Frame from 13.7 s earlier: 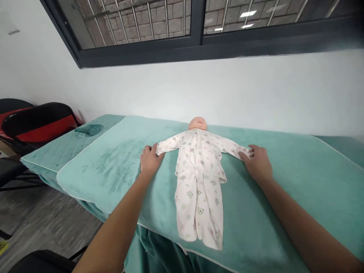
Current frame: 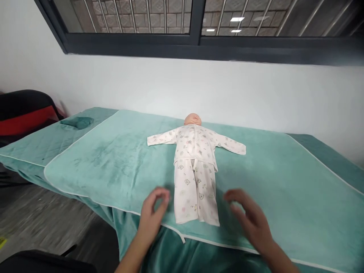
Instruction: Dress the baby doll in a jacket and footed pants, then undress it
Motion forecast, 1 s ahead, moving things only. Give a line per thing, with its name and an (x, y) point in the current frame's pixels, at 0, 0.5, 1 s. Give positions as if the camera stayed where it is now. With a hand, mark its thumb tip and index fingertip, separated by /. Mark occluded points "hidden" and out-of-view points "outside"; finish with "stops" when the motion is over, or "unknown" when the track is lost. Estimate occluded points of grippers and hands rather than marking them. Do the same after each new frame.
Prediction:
left hand: (168, 195)/(170, 193) (188, 157)/(182, 149) (184, 150)/(182, 146)
right hand: (227, 202)/(223, 197) (210, 153)/(209, 147) (215, 152)/(212, 150)

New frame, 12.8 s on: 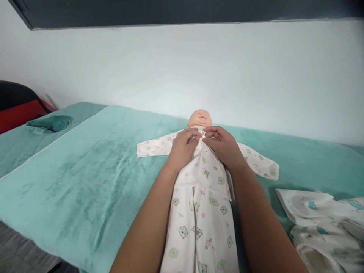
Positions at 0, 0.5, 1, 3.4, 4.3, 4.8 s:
white printed baby jacket: (203, 160) (203, 160) (203, 159) (228, 152) (199, 138) (196, 137)
left hand: (197, 137)/(203, 137) (199, 141)/(204, 143) (203, 152)/(203, 153) (150, 131)/(147, 130) (178, 138)/(179, 136) (168, 135)/(170, 137)
right hand: (205, 140)/(205, 132) (209, 138)/(208, 132) (212, 136)/(214, 132) (271, 116)/(266, 111) (222, 138)/(219, 136) (200, 134)/(197, 129)

